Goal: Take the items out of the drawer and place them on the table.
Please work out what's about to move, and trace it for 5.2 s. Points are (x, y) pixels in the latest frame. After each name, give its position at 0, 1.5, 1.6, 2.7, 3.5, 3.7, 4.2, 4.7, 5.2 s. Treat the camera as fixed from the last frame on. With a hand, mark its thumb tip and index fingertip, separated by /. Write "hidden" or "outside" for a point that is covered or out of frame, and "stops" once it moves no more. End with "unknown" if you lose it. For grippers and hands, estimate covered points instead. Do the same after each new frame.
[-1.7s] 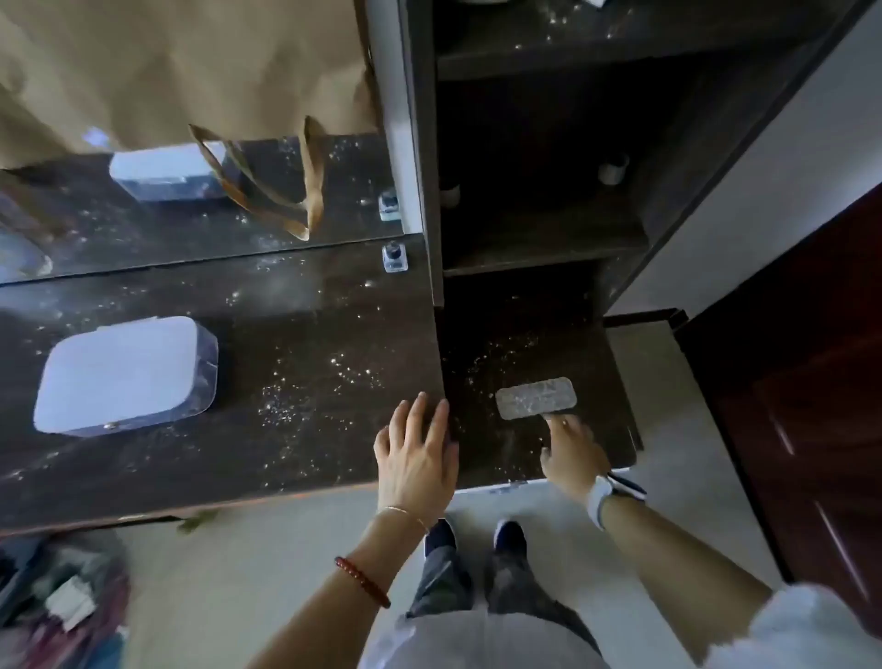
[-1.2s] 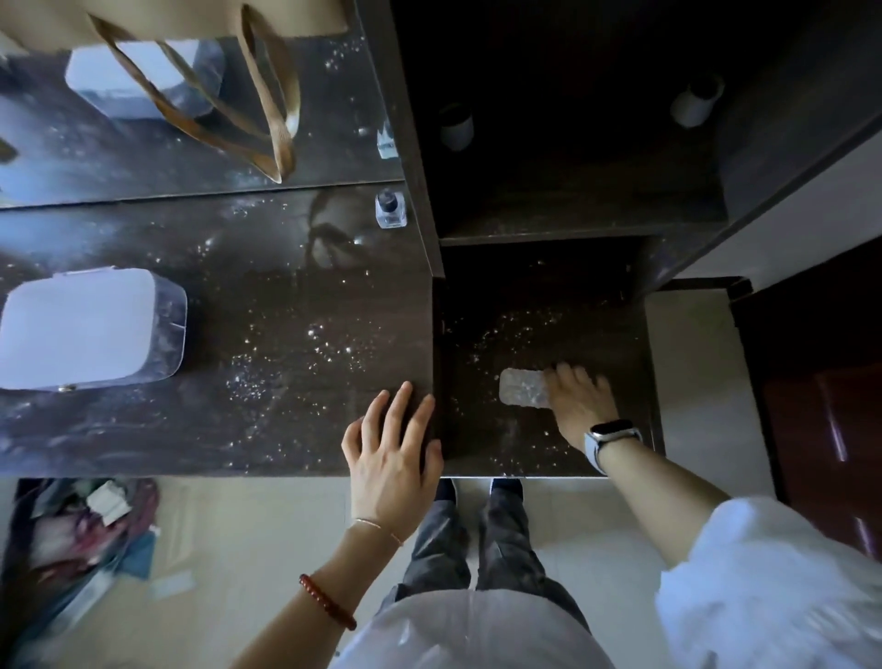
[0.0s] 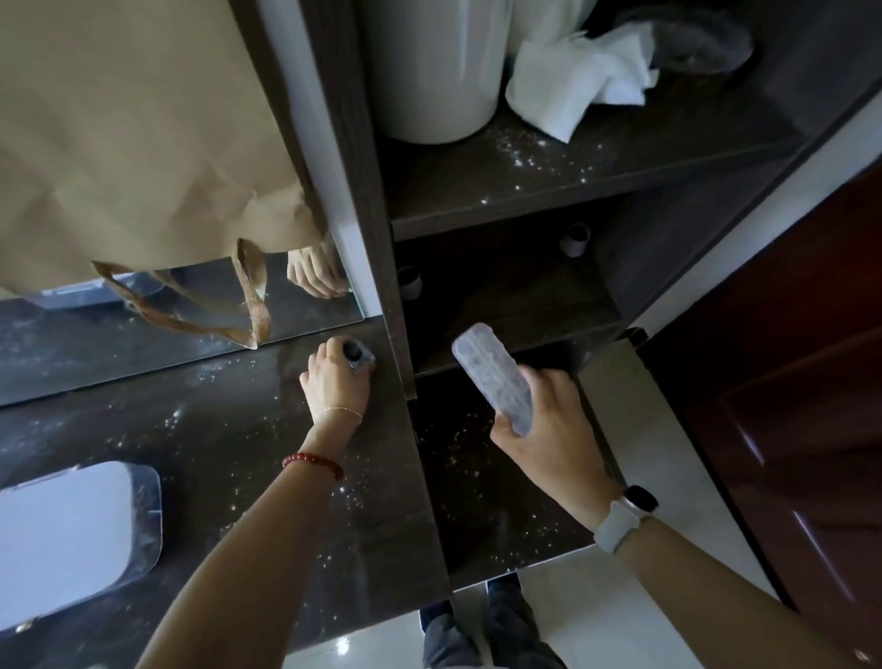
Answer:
small clear plastic case: (493, 375) (435, 337) (433, 340) (435, 359) stops
small clear bottle with black cap: (357, 355) (355, 412) (374, 410) hidden hidden hidden hidden hidden (443, 324)
clear storage box with white lid: (72, 541) (72, 541) (72, 541) (72, 541) (72, 541) (57, 539) (126, 519) (424, 506) (553, 333)
left hand: (368, 359)/(351, 346) (377, 420)/(350, 392) (394, 418)/(366, 388) (486, 378)/(480, 322) outside outside outside (336, 552)/(300, 466) (558, 364)/(469, 319)
right hand: (497, 418)/(519, 368) (437, 387)/(447, 335) (443, 390)/(451, 333) (527, 396)/(519, 338) (178, 577)/(173, 525) (100, 539)/(134, 480) (117, 539)/(182, 484) (449, 557)/(506, 516) (633, 344)/(660, 306)

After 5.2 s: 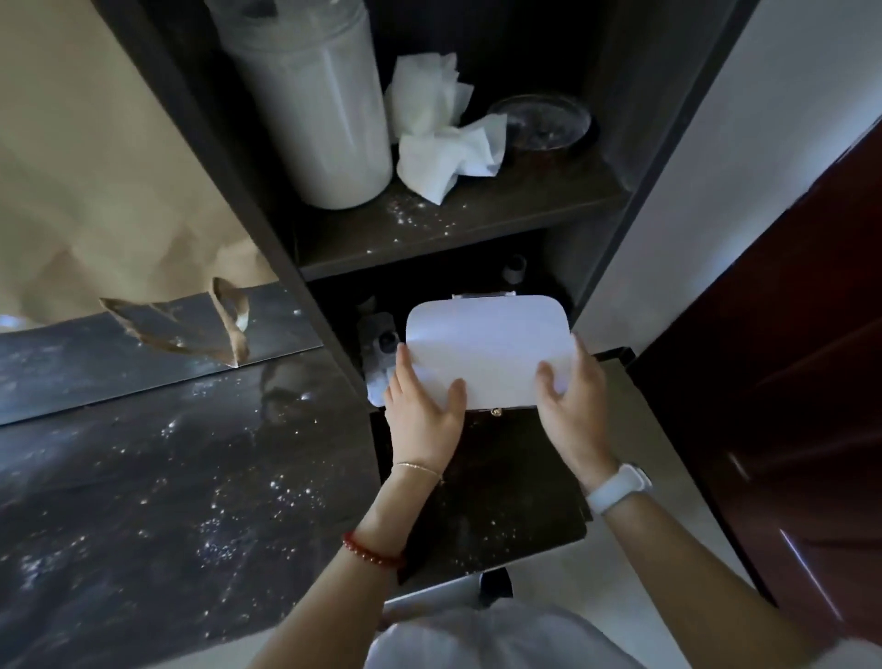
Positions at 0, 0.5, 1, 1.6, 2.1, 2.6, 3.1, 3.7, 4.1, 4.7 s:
clear storage box with white lid: (489, 352) (485, 330) (477, 318) (449, 330) stops
left hand: (466, 377)/(401, 340) (481, 376)/(406, 334) (464, 365)/(449, 359) (416, 429)/(403, 401) outside outside outside outside outside (283, 658)/(301, 599)
right hand: (540, 360)/(566, 327) (529, 352)/(553, 321) (537, 354)/(503, 330) (489, 412)/(475, 377) outside/(216, 663) outside outside outside outside outside

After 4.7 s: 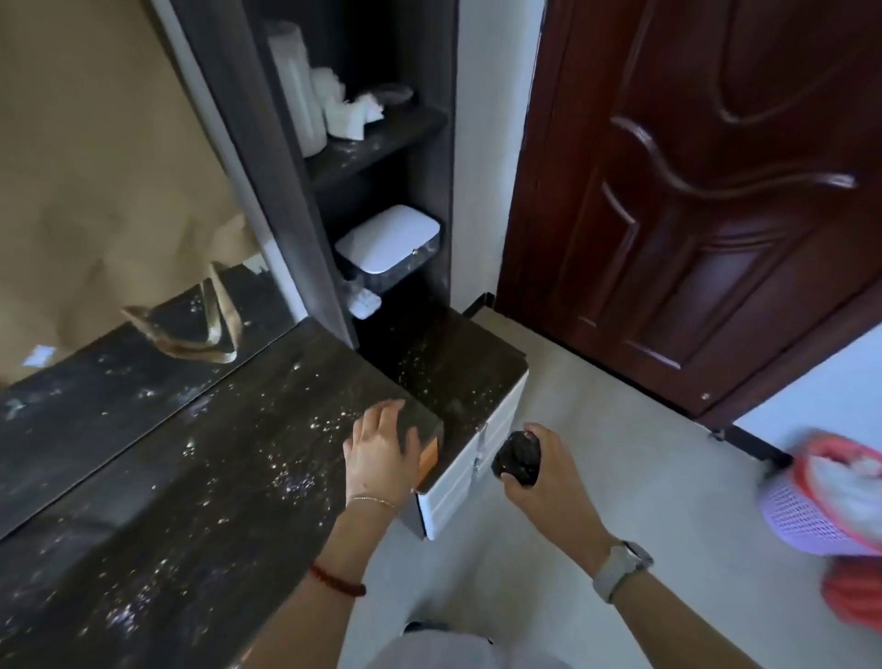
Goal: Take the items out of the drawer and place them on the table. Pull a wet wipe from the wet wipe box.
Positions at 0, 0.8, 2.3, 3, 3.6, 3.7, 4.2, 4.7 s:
black ink bottle: (518, 457) (417, 217) hidden hidden hidden hidden hidden hidden
left hand: (410, 426)/(399, 397) (399, 276)/(393, 259) (644, 345)/(640, 335) outside outside outside outside outside
right hand: (501, 473)/(519, 424) (409, 231)/(420, 201) (740, 410)/(745, 402) outside outside outside outside outside

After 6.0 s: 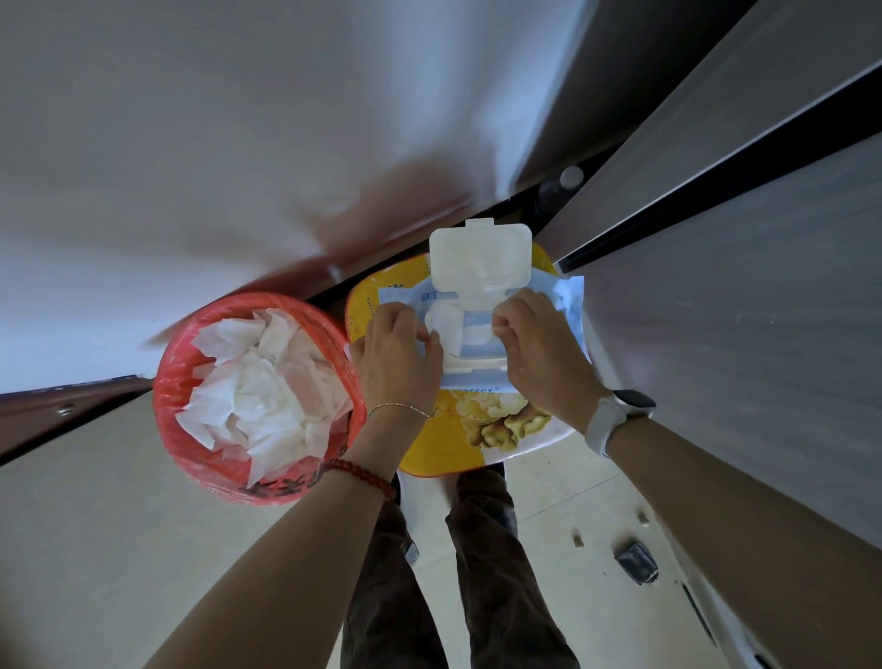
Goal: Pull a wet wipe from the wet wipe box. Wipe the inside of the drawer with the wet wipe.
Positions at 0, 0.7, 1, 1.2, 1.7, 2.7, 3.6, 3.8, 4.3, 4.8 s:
white wet wipe: (478, 328) hidden hidden hidden hidden hidden outside outside outside outside

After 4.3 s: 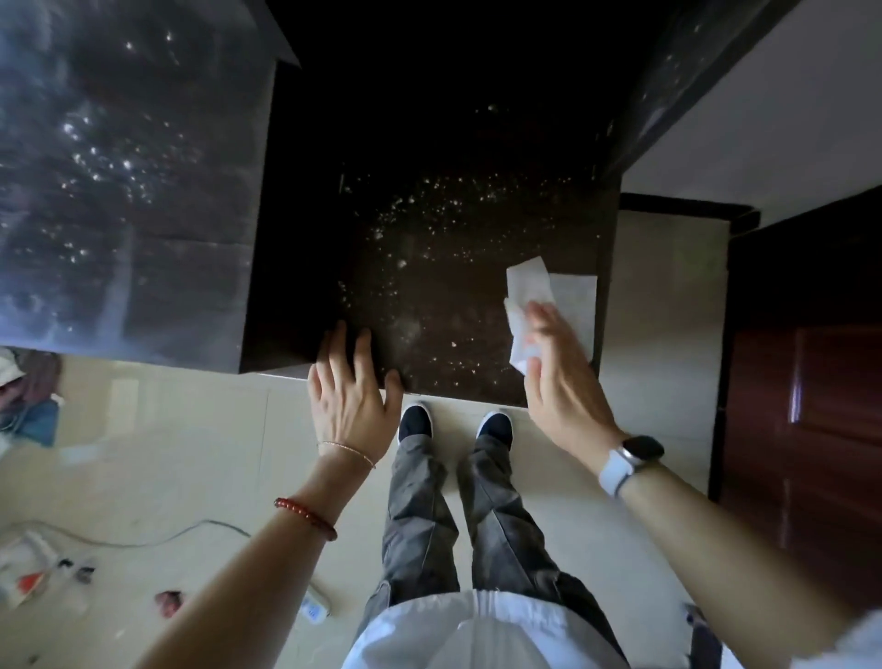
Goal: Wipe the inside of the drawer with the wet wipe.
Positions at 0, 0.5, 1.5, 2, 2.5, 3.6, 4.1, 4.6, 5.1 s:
white wet wipe: (551, 312) (534, 231) (496, 106) (575, 121) (568, 117) (386, 164) (360, 200) (357, 212) (360, 209)
left hand: (391, 372)/(361, 340) (405, 271)/(378, 235) (401, 261)/(379, 234) (402, 260)/(378, 234) (400, 263)/(376, 234) (383, 327)/(361, 297) stops
right hand: (530, 355)/(522, 325) (518, 272)/(507, 222) (458, 138)/(467, 90) (538, 133)/(580, 100) (526, 162)/(549, 110) (380, 220)/(356, 168) (374, 209)/(360, 192) (371, 223)/(353, 215) (370, 213)/(360, 202)

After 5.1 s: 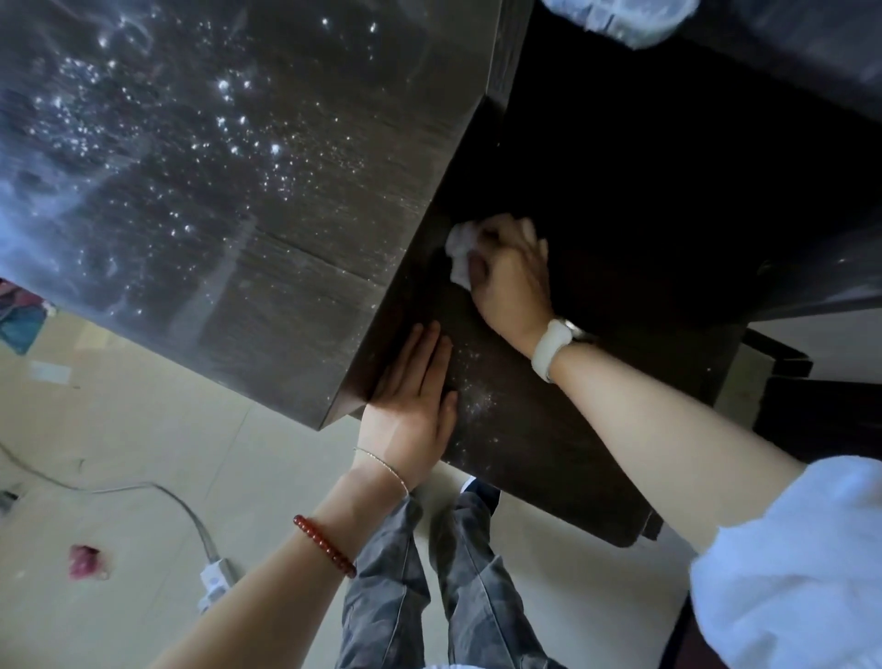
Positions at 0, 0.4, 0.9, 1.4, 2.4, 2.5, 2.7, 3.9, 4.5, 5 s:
white wet wipe: (464, 251) (476, 234) (461, 242) (433, 317) (508, 503) (541, 507) (532, 453) (714, 359) (726, 352) (671, 396)
left hand: (452, 388)/(437, 341) (450, 385)/(435, 343) (448, 387)/(434, 342) (414, 448)/(403, 407) (363, 458)/(361, 410) (362, 460)/(360, 411) (359, 459)/(361, 411) (536, 434)/(533, 376) (548, 421)/(529, 372) (556, 422)/(532, 370)
right hand: (475, 260)/(466, 243) (487, 229)/(497, 203) (475, 259)/(462, 221) (461, 352)/(427, 296) (522, 517)/(493, 485) (562, 532)/(545, 484) (522, 491)/(541, 440) (714, 398)/(718, 340) (738, 379)/(735, 326) (680, 434)/(667, 379)

